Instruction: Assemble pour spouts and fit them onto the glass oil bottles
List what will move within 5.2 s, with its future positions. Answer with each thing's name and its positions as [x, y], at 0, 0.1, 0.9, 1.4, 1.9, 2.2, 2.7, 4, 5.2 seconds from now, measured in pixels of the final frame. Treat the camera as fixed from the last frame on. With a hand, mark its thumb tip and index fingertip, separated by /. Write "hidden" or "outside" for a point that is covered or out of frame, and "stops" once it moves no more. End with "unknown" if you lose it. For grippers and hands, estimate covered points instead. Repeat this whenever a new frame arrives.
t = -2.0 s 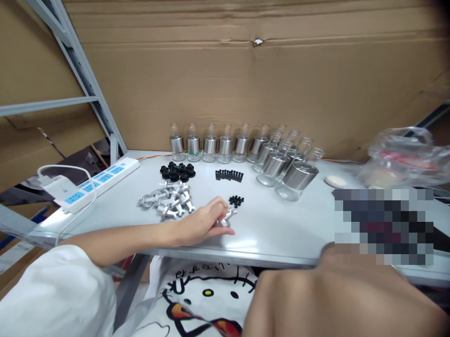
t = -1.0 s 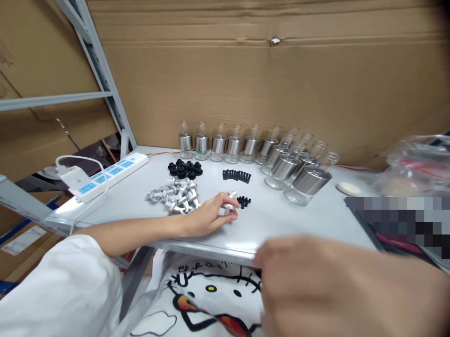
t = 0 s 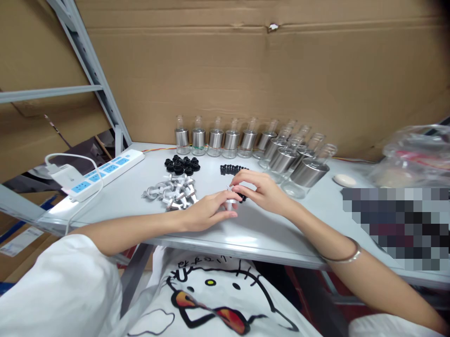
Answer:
small black spout cap: hidden hidden [246, 194] [241, 183] [237, 186] [238, 187] [235, 187] [239, 195] hidden
left hand: [235, 215]/[239, 205] [235, 213]/[240, 203] [234, 214]/[240, 204] [235, 215]/[240, 205] [234, 216]/[240, 205] [235, 216]/[240, 206] [235, 217]/[240, 207] [237, 226]/[244, 216] [234, 216]/[237, 206]
right hand: [234, 186]/[232, 192] [236, 185]/[234, 191] [252, 193]/[248, 196] [247, 186]/[246, 185] [237, 189]/[239, 184] [237, 191]/[238, 187] [237, 188]/[235, 189] [241, 196]/[230, 197] [235, 186]/[239, 197]

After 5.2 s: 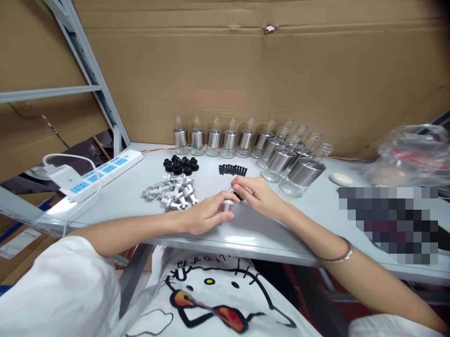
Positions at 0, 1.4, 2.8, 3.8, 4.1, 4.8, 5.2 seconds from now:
silver pour spout: [229, 200] [231, 178] [237, 170] [227, 187] [229, 184] [230, 182] [230, 189]
black round stopper: hidden hidden [189, 150] [217, 183] [220, 182] [221, 181] [222, 188]
left hand: [232, 215]/[236, 205] [196, 157]/[199, 154] [182, 147]/[184, 148] [205, 174]/[210, 178] [206, 176]/[211, 179] [217, 186]/[221, 177] [221, 193]/[224, 187]
right hand: [234, 186]/[237, 196] [239, 172]/[238, 190] [247, 164]/[242, 180] [231, 191]/[231, 193] [232, 190]/[230, 193] [233, 188]/[230, 191] [232, 192]/[229, 198]

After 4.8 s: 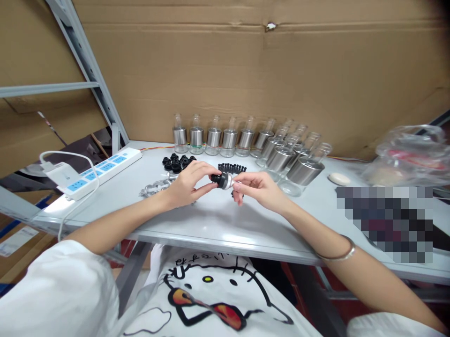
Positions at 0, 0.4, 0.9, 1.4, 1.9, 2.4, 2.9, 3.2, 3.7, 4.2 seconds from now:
silver pour spout: [229, 181] [229, 188] [231, 186] [225, 193] [227, 190] hidden hidden hidden hidden hidden
black round stopper: [220, 180] [221, 187] [225, 185] [222, 198] [226, 193] [227, 193] [224, 202] [226, 203] [226, 209] [225, 209]
left hand: [216, 185]/[220, 176] [220, 191]/[223, 186] [224, 191]/[223, 173] [233, 206]/[222, 191] [227, 192]/[224, 187] [227, 195]/[228, 188] [226, 209]/[237, 201] [228, 208]/[234, 205] [227, 215]/[232, 213] [226, 215]/[233, 213]
right hand: [232, 187]/[229, 190] [232, 190]/[228, 196] [230, 187]/[228, 196] [227, 196]/[220, 191] [228, 191]/[222, 185] [228, 194]/[222, 191] [225, 204]/[225, 204] [227, 208]/[224, 208] [233, 214]/[231, 207] [232, 215]/[226, 208]

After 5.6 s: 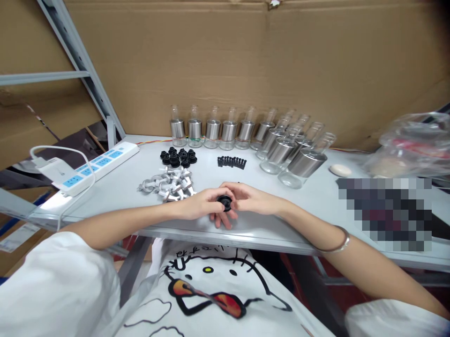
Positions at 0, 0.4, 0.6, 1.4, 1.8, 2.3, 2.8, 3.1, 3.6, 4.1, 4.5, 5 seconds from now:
black round stopper: [225, 202] [224, 202] [223, 204] [223, 204] [223, 206] [223, 198] [226, 195] [226, 193] [230, 194] [227, 191] stops
black spout lever: hidden hidden hidden hidden hidden hidden hidden [244, 164] [244, 171] [242, 160] [233, 169] [231, 169]
left hand: [226, 212]/[231, 204] [220, 210]/[230, 205] [220, 211]/[230, 207] [223, 213]/[231, 208] [223, 215]/[232, 211] [237, 210]/[239, 197] [233, 203]/[223, 190] [230, 203]/[220, 190] [228, 202]/[232, 187] [226, 200]/[224, 165] stops
right hand: [229, 209]/[222, 203] [231, 208]/[223, 201] [231, 209]/[223, 200] [225, 211]/[223, 204] [226, 211]/[230, 204] [221, 200]/[231, 197] [231, 175]/[234, 186] [245, 176]/[242, 169] [251, 174]/[253, 175] [249, 168]/[248, 170] [244, 178]/[243, 181] [242, 176]/[241, 180]

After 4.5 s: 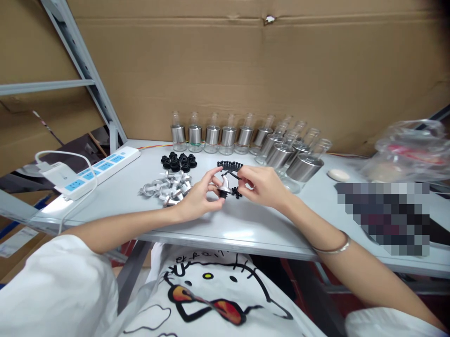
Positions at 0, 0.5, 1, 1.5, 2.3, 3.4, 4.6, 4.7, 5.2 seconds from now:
left hand: [224, 202]/[225, 169] [224, 204]/[225, 166] [224, 203]/[227, 172] [223, 203]/[227, 175] [226, 201]/[222, 176] [227, 187]/[224, 187] [227, 202]/[224, 190] [227, 204]/[224, 192] [222, 206]/[222, 189]
right hand: [243, 183]/[242, 186] [241, 181]/[240, 184] [239, 185]/[237, 187] [227, 192]/[237, 187] [225, 190]/[233, 189] [232, 180]/[239, 196] [230, 202]/[233, 200] [230, 204]/[235, 202] [230, 203]/[237, 203]

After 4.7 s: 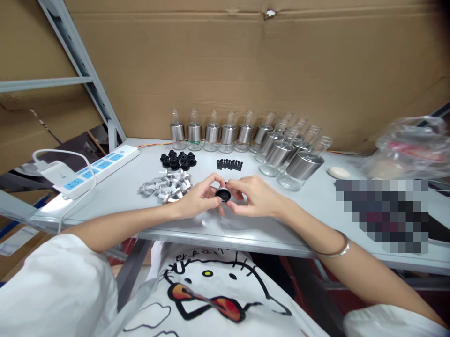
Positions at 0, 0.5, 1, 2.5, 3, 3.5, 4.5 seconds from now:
silver pour spout: [224, 187] [223, 186] [226, 176] [321, 128] [291, 147] [254, 165] [249, 164]
black round stopper: [223, 195] [223, 195] [228, 184] [314, 135] [284, 158] [248, 173] [246, 171]
black spout lever: hidden hidden [233, 168] [331, 121] [315, 117] [269, 140] [260, 142]
glass oil bottle with steel sleeve: [304, 165] [304, 165] [304, 165] [302, 165] [262, 197] [238, 202] [234, 201]
left hand: [226, 202]/[223, 190] [221, 204]/[221, 188] [187, 152]/[190, 149] unknown
right hand: [229, 202]/[235, 200] [229, 201]/[237, 201] [225, 186]/[223, 177] [314, 119]/[313, 130] [285, 119]/[286, 142] [245, 141]/[246, 161] [240, 149]/[249, 159]

